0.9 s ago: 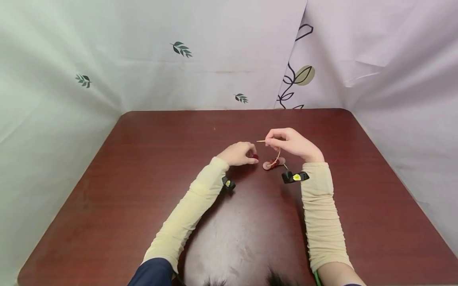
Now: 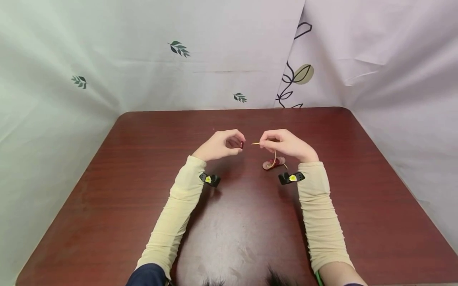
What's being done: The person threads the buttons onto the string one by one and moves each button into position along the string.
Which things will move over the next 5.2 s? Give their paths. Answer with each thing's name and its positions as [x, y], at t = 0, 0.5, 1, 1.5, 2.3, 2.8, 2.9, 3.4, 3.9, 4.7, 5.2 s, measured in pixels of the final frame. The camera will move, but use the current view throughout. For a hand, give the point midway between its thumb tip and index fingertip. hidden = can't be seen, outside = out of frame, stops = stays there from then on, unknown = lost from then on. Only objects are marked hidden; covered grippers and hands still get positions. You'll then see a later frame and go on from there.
yellow string: [275, 154] [270, 156] [270, 157] [268, 159] [265, 158] [264, 157] [264, 157] [262, 157] [261, 151] stops
right hand: [260, 146] [253, 149] [252, 150] [250, 151] [247, 151] [246, 150] [246, 150] [246, 150] [250, 149] stops

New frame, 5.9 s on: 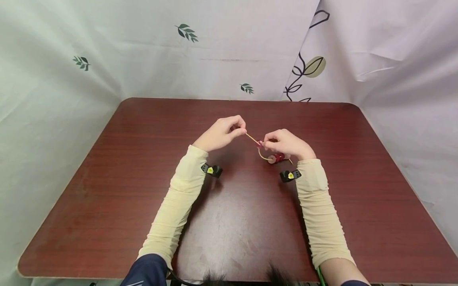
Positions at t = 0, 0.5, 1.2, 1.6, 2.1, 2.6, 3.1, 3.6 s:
yellow string: [258, 148] [255, 144] [254, 144] [254, 147] [250, 154] stops
dark red button: [260, 144] [266, 154] [268, 159] [267, 160] [267, 160] [266, 160] [267, 158] [270, 149]
bunch of pink and red buttons: [278, 158] [278, 158] [278, 158] [278, 158] [278, 158] [280, 158] [276, 154] [273, 142]
left hand: [241, 131] [239, 130] [236, 130] [235, 131] [228, 137] [217, 138] [212, 141] [215, 145]
right hand: [264, 147] [273, 155] [275, 159] [279, 156] [294, 163] [295, 153] [290, 141] [282, 124]

